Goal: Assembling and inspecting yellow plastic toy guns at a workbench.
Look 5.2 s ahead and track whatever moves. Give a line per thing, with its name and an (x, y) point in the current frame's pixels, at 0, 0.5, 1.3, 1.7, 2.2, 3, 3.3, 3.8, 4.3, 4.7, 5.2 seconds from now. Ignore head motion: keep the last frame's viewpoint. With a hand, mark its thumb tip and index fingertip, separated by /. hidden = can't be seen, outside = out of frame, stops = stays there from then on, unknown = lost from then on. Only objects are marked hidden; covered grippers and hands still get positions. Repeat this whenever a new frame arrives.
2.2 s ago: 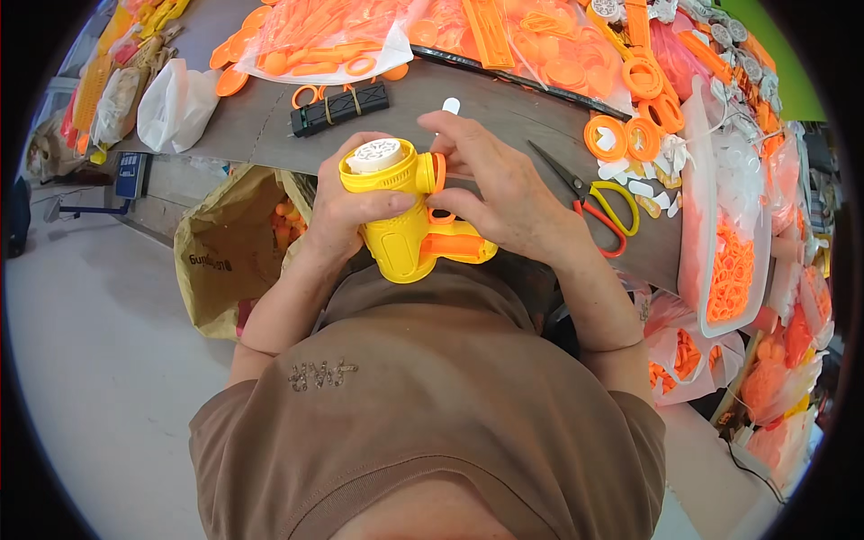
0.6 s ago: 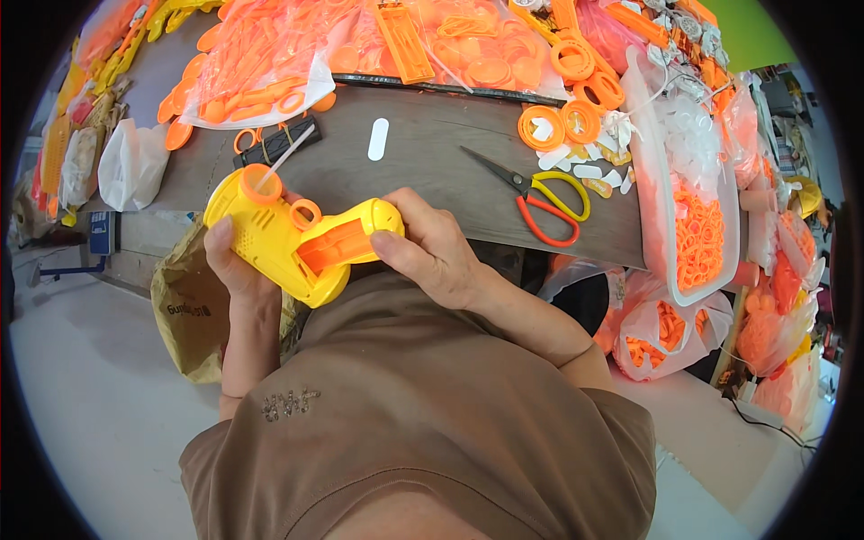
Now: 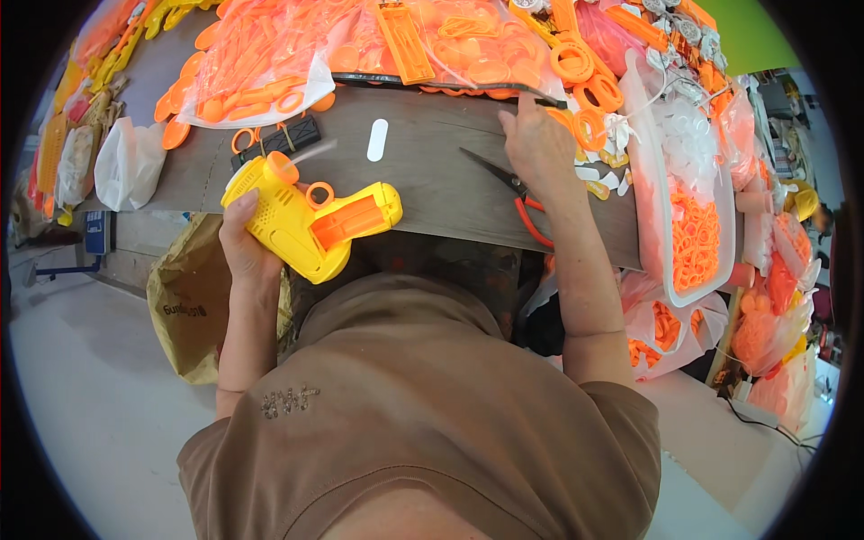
yellow toy bubble gun: (289, 223) (305, 225) (312, 222) (306, 202) (308, 212) (309, 261) (308, 241) (296, 244) (367, 260) (395, 254) (388, 249)
orange nozzle ring: (563, 121) (563, 121) (563, 121) (563, 121) (563, 121) (563, 121) (563, 121) (563, 121) (566, 107) (401, 162) (401, 204)
small orange handle cap: hidden hidden hidden (503, 100) (435, 200) (426, 275) (415, 224) (405, 239) (452, 309) (470, 325) hidden
round orange cap: hidden (473, 104) (478, 112) (477, 122) stops
left hand: (247, 198)/(269, 162) (272, 203)/(292, 165) (277, 194)/(296, 160) (266, 170)/(282, 142) (261, 181)/(288, 143) (279, 234)/(318, 190) (274, 207)/(299, 178) (260, 222)/(283, 179) (375, 264)/(388, 201) (410, 262)/(432, 172) (425, 266)/(419, 168)
right hand: (500, 117)/(523, 107) (476, 126)/(499, 113) (498, 115)/(503, 106) (515, 106)/(513, 102) (439, 212)/(432, 185) (427, 282)/(408, 257) (418, 233)/(399, 211) (451, 213)/(434, 182) (570, 134)/(573, 124) (459, 178)/(445, 177) (467, 235)/(445, 186)

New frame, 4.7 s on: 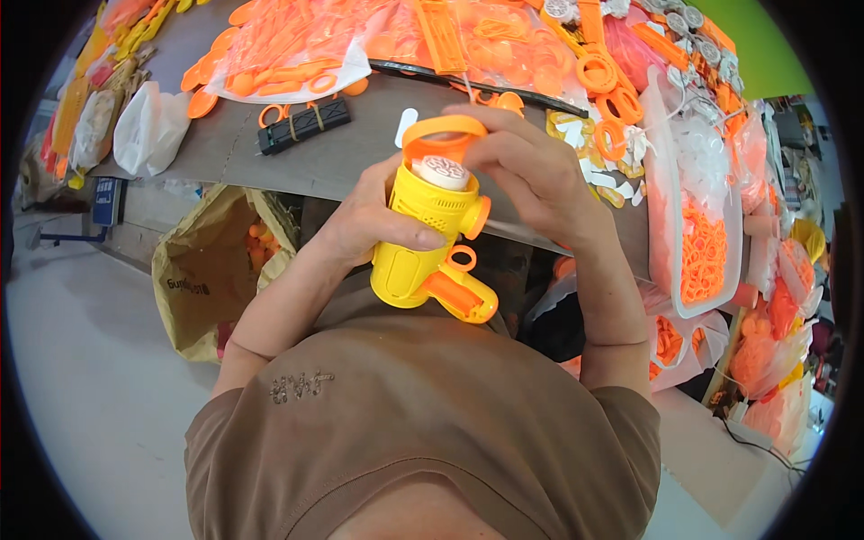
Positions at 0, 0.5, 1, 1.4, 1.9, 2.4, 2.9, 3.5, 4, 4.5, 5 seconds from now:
yellow toy bubble gun: (419, 236) (412, 231) (412, 234) (415, 261) (417, 271) (410, 273) (411, 275) (439, 198) (403, 215) (425, 160) (450, 167)
orange nozzle ring: (444, 138) (449, 179) (443, 174) (448, 217) (445, 230) (422, 228) (424, 230) (506, 167) (498, 188) (507, 148) (536, 168)
orange domed end cap: (201, 103) (201, 103) (201, 103) (201, 103) (201, 103) (201, 103) (201, 103) (201, 103) (201, 103) (209, 103) (184, 108)
left hand: (435, 243)/(460, 161) (448, 249)/(448, 155) (449, 258)/(455, 187) (434, 285)/(460, 222) (435, 294)/(456, 233) (429, 279)/(429, 197) (424, 278)/(426, 210) (419, 242)/(419, 172) (376, 238)/(355, 193) (224, 96)/(216, 93) (174, 105)/(179, 104)
right hand: (488, 168)/(476, 165) (498, 217)/(478, 170) (448, 211)/(421, 133) (475, 252)/(420, 193) (454, 268)/(413, 220) (441, 250)/(416, 214) (434, 265)/(437, 228) (475, 176)/(475, 139) (498, 192)/(474, 157) (512, 138)/(484, 127) (544, 165)/(517, 136)

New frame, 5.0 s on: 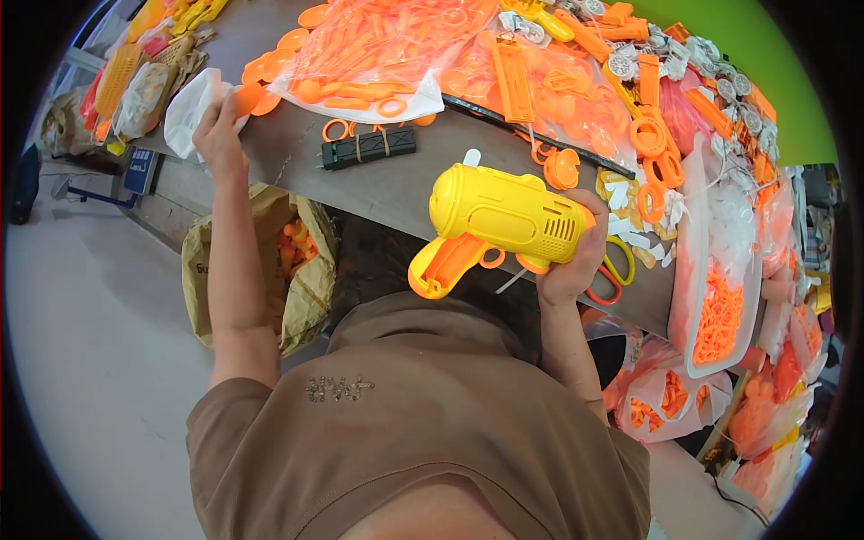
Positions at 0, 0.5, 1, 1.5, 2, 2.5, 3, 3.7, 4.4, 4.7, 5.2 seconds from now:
yellow toy bubble gun: (508, 215) (480, 246) (450, 307) (449, 340) (470, 226) (482, 226) (476, 229) (483, 223) (474, 228) (474, 237) (491, 215)
orange nozzle ring: (586, 229) (566, 259) (522, 332) (532, 365) (543, 236) (546, 229) (536, 230) (540, 220) hidden hidden hidden
orange domed end cap: (246, 100) (400, 230) (377, 286) (377, 336) (404, 214) (416, 217) hidden hidden (422, 224) (429, 216) (439, 204)
small orange top piece: hidden hidden hidden hidden hidden hidden (478, 194) (486, 193) (491, 200) (498, 197) (510, 192)
left hand: (236, 95)/(241, 95) (392, 177)/(428, 183) (396, 224)/(444, 241) (413, 257)/(463, 269) (366, 109)/(362, 105) (357, 95)/(352, 85) (467, 196)/(477, 186) (470, 253)/(490, 179) (461, 258)/(456, 194) (465, 266)/(462, 205) (474, 246)/(469, 183)
right hand: (594, 228)/(572, 195) (562, 268)/(555, 219) (488, 352)/(516, 290) (508, 375)/(506, 335) (508, 238)/(522, 205) (523, 232)/(532, 200) (511, 227)/(523, 200) (522, 211)/(527, 196) (485, 256)/(511, 191) (478, 272)/(479, 210) (514, 237)/(530, 186)

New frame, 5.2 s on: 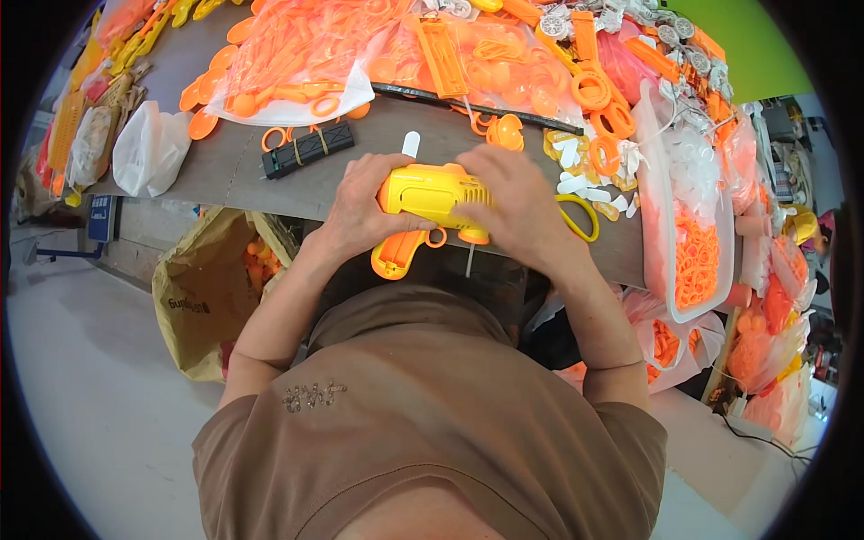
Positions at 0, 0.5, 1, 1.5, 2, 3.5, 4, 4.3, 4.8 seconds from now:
yellow toy bubble gun: (437, 194) (450, 175) (442, 161) (425, 167) (424, 166) (446, 170) (444, 186) (455, 191) (428, 195)
orange nozzle ring: hidden (510, 177) (501, 160) hidden hidden (504, 175) (504, 189) (514, 192) (487, 194)
orange domed end cap: (383, 193) (390, 172) (382, 163) (381, 168) (383, 169) (384, 168) (381, 190) (394, 196) (364, 197)
orange oval side plate: hidden hidden (492, 49) (419, 159) (420, 164) (428, 167) (423, 188) (435, 197) (408, 205)
round orange cap: (508, 130) (537, 140) (548, 141) stops
small orange top piece: (452, 167) (454, 144) (442, 133) hidden hidden (449, 140) (444, 156) (454, 160) (429, 165)
left hand: (426, 228)/(410, 167) (437, 202)/(409, 147) (424, 186)/(394, 133) (425, 185)/(407, 139) (430, 186)/(410, 139) (412, 180)/(401, 135) (411, 206)/(403, 164) (421, 215)/(412, 173) (397, 222)/(385, 180)
right hand: (465, 212)/(471, 158) (534, 147)/(531, 129) (495, 51)/(493, 42) (423, 152)/(422, 144) (427, 155)/(430, 150) (505, 157)/(493, 145) (574, 137)/(577, 130) (543, 151)/(541, 138) (428, 154)/(418, 148)

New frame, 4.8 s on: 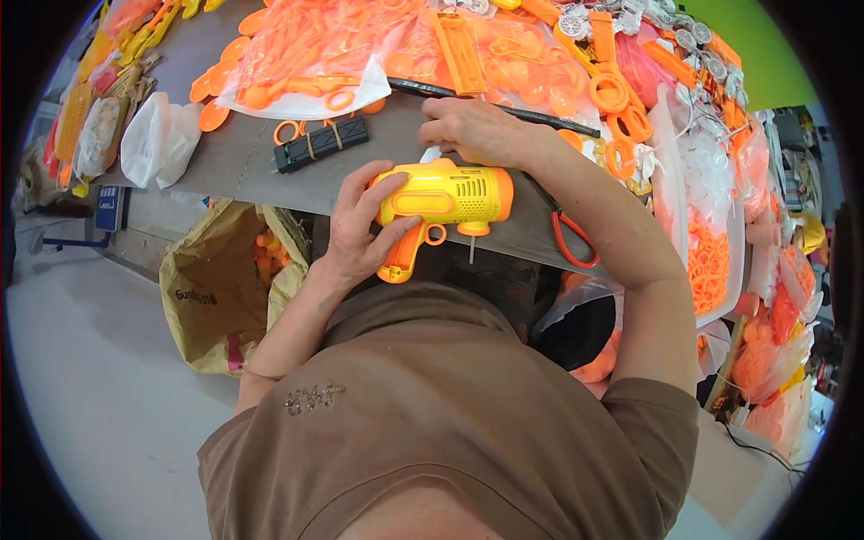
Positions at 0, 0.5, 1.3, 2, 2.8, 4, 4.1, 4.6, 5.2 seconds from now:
yellow toy bubble gun: (443, 193) (437, 192) (435, 186) (446, 139) (446, 139) (430, 143) (430, 143) (431, 142) (437, 135)
orange nozzle ring: (504, 194) (499, 193) (497, 189) (509, 137) (509, 137) hidden hidden hidden (493, 122)
orange domed end cap: (378, 193) (372, 191) (369, 187) (382, 144) (382, 144) hidden hidden hidden (382, 147)
orange oval side plate: (423, 202) (417, 199) (416, 193) (428, 136) stops
oval white-backed Bubble sticker: (431, 154) (435, 144) (440, 139) (475, 171) (451, 213) (427, 136) stops
small orange top piece: (444, 162) (438, 159) (436, 154) (445, 112) (445, 112) hidden hidden hidden hidden
left hand: (411, 219)/(400, 176) (407, 217)/(396, 174) (407, 209)/(396, 166) (447, 166)/(457, 181) (439, 205)/(419, 222) (392, 168)/(406, 140) (392, 168)/(407, 139) (394, 169)/(415, 138) (403, 174)/(415, 136)
right hand: (443, 150)/(433, 144) (451, 152)/(448, 138) (456, 142)/(450, 128) (493, 176)/(480, 173) (470, 228)/(470, 209) (447, 142)/(443, 109) (444, 142)/(441, 108) (444, 148)/(439, 108) (449, 167)/(448, 123)

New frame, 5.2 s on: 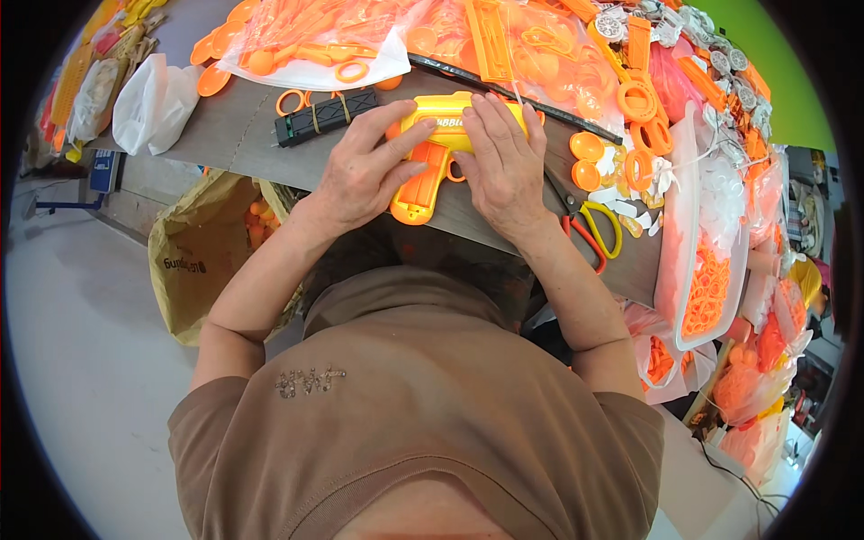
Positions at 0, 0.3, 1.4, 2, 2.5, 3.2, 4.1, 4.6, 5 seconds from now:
yellow toy bubble gun: (454, 124) (475, 122) (454, 150) (443, 157) (430, 159) (441, 154) (461, 159) stops
orange nozzle ring: (518, 119) (547, 116) hidden hidden hidden hidden hidden hidden (385, 155)
orange domed end cap: (393, 131) (398, 137) (515, 154) hidden hidden hidden (517, 166) stops
orange oval side plate: hidden hidden (540, 32) (479, 154) (456, 154) hidden (473, 153) stops
oval white-backed sticker: hidden hidden hidden hidden hidden hidden hidden (594, 189) (622, 207)
left hand: (411, 161)/(429, 122) (424, 155)/(409, 108) (439, 177)/(450, 134) (440, 179)/(436, 136) (440, 178)/(432, 133) (429, 182)/(440, 157) (438, 176)/(439, 120) unknown
right hand: (461, 158)/(467, 112) (509, 142)/(545, 93) (537, 39)/(532, 29) (473, 138)/(468, 131) (459, 139)/(460, 136) (461, 150)/(463, 141) (602, 196)/(609, 182) (602, 195)/(603, 184) (624, 205)/(631, 200)

